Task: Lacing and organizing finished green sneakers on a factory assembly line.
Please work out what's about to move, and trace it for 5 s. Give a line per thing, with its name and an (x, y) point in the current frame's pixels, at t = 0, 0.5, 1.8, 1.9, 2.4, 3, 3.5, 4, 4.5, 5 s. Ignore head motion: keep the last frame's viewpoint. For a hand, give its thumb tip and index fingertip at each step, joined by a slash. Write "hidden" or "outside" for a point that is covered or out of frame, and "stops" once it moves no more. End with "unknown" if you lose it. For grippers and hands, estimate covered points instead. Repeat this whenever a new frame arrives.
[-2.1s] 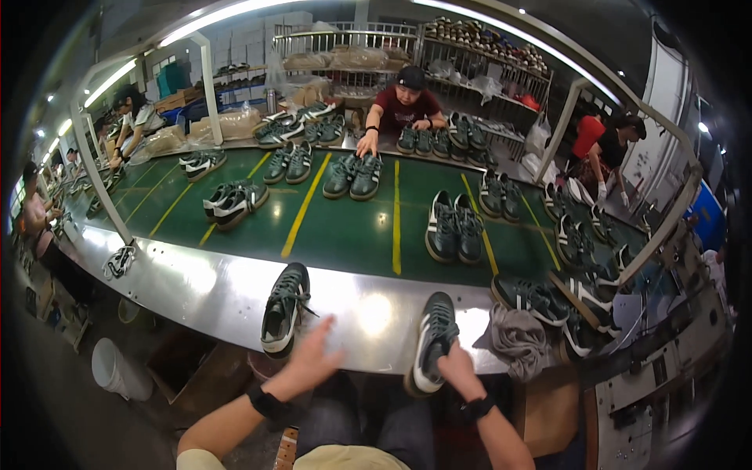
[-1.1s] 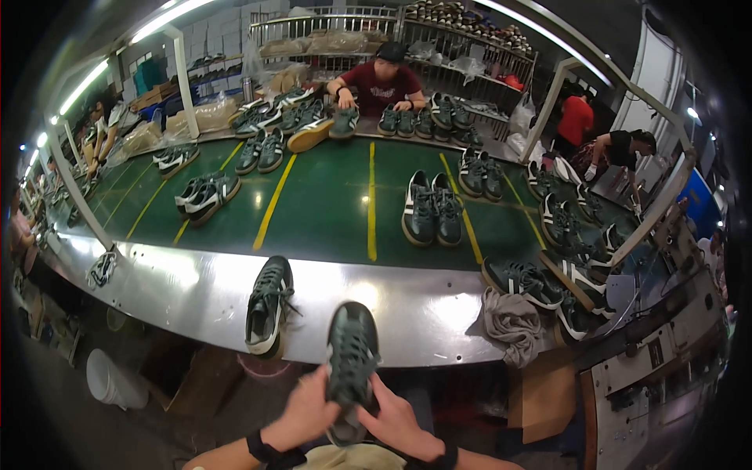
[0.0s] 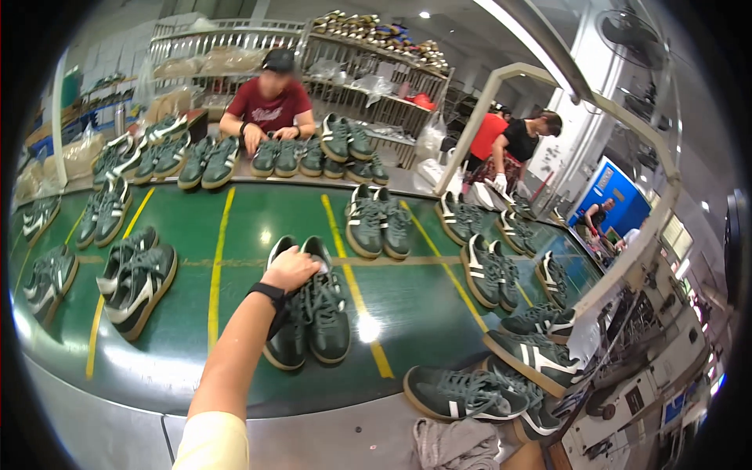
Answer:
green sneaker with white stripes: (324, 303) (208, 450) outside outside outside stops
green sneaker with white stripes: (286, 315) (252, 456) outside stops
left hand: (310, 274)/(310, 273) (216, 428)/(215, 368) outside outside unknown
right hand: outside outside/(377, 468) outside outside outside outside outside outside outside outside

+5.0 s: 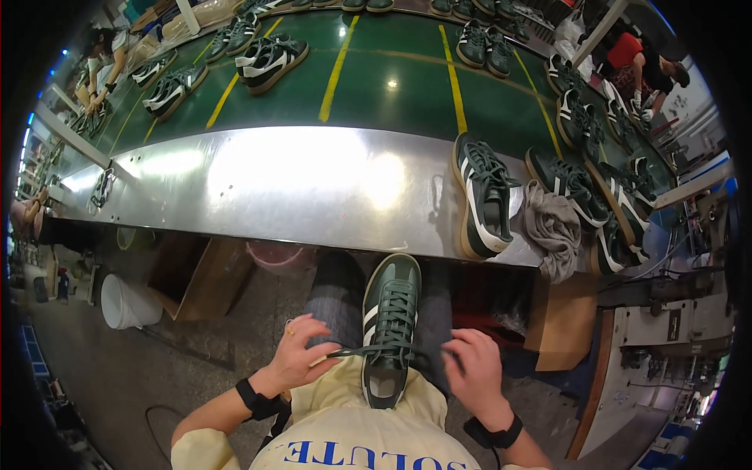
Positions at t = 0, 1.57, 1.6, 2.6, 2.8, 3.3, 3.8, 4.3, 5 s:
green sneaker with white stripes: (390, 329) (392, 302) (390, 302) (342, 199) (329, 167) (296, 175) stops
green sneaker with white stripes: (483, 195) (483, 195) (483, 195) (483, 195) (508, 208) (445, 228) (386, 314) (389, 330) (389, 331)
left hand: (332, 358)/(331, 351) (383, 356)/(388, 365) (392, 367)/(396, 372) (331, 224)/(327, 196) (318, 184)/(317, 169) (424, 278)/(392, 227) (372, 367)/(374, 337) (395, 346)/(396, 307) (390, 319)/(384, 310)
right hand: (446, 359)/(451, 351) (415, 360)/(397, 348) (413, 357)/(395, 344) (535, 209)/(557, 186) (523, 219)/(520, 215) (455, 263)/(463, 248) (391, 378)/(404, 353) (409, 326)/(411, 313) (405, 307)/(413, 296)

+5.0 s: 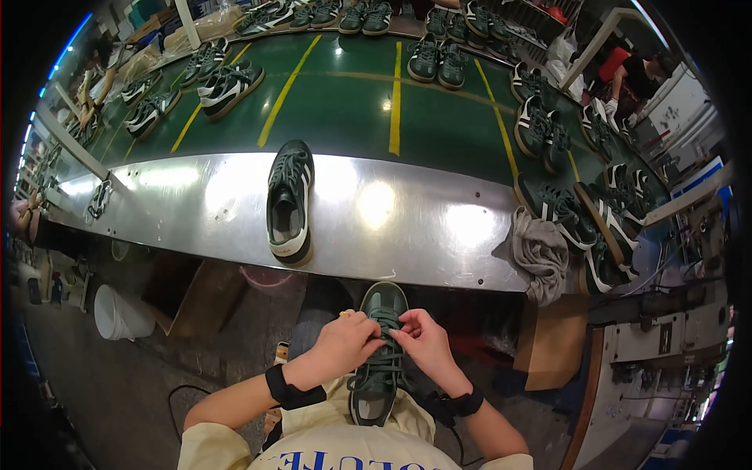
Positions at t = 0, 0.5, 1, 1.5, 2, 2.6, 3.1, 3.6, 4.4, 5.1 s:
green sneaker with white stripes: (380, 352) (380, 355) (379, 327) hidden hidden hidden (377, 354) stops
left hand: (380, 341)/(374, 333) (379, 350)/(370, 340) (393, 349)/(390, 332) (392, 347)/(388, 342) (404, 359)/(395, 346) (387, 373)/(375, 366) (353, 353)/(347, 343) (376, 388)/(373, 375) (366, 390)/(355, 389) (348, 389)/(346, 396)
right hand: (395, 330)/(403, 320) (393, 336)/(397, 323) (401, 329)/(399, 324) (403, 344)/(411, 332) (418, 340)/(422, 337) (454, 357)/(453, 349) (401, 378)/(411, 367) (394, 374)/(394, 365) (465, 366)/(468, 365) (392, 372)/(396, 365)

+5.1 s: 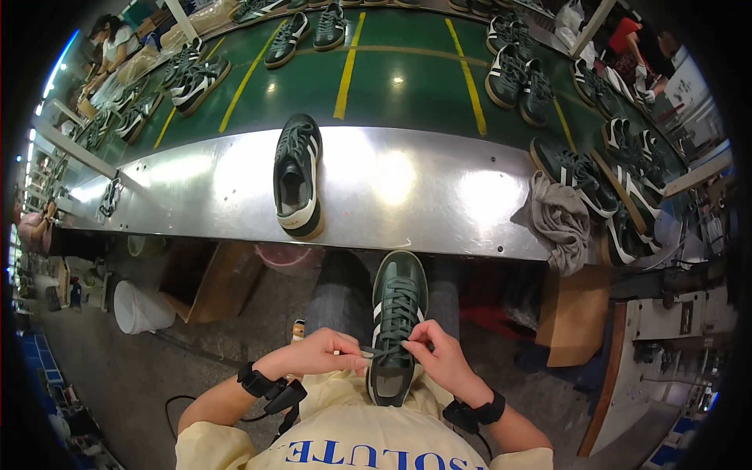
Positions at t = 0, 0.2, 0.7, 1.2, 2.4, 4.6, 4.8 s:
green sneaker with white stripes: (396, 327) (397, 326) (398, 326) (400, 300) (386, 345) (316, 38) (316, 38)
left hand: (364, 364)/(361, 371) (342, 361)/(342, 368) (388, 360)/(387, 352) outside/(430, 459) (398, 327)/(407, 334) (329, 198)/(313, 160) (338, 198)/(319, 158)
right hand: (409, 345)/(414, 338) (436, 350)/(440, 341) (412, 364)/(410, 348) (433, 444)/(426, 442) (429, 349)/(424, 313) unknown

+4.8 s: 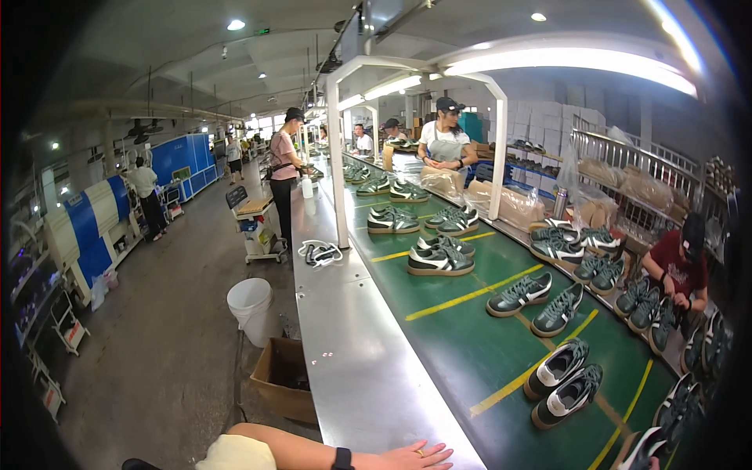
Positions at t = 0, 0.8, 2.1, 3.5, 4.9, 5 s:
green sneaker with white stripes: hidden (387, 468) outside hidden hidden hidden
green sneaker with white stripes: hidden (362, 424) outside hidden hidden hidden
left hand: outside/(446, 463) (367, 452)/(372, 402) outside outside outside outside

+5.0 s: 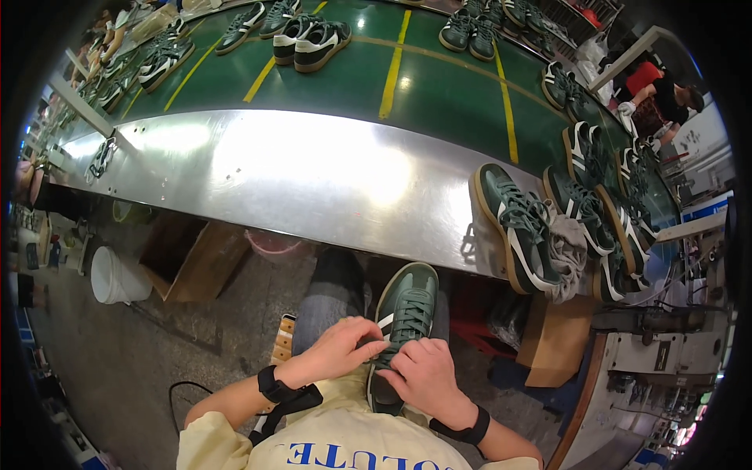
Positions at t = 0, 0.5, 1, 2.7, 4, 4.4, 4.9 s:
green sneaker with white stripes: (403, 335) (402, 337) (403, 336) (435, 383) (399, 341) (402, 342) (403, 348)
left hand: (380, 344)/(376, 335) (399, 367)/(387, 357) (365, 352)/(357, 361) outside (341, 305)/(358, 318) (348, 318)/(348, 330) (360, 331)/(365, 333)
right hand: (383, 377)/(398, 367) (463, 346)/(451, 354) (484, 352)/(478, 371) (544, 438)/(524, 456) (421, 378)/(432, 375) (424, 391)/(423, 391) (504, 368)/(478, 352)

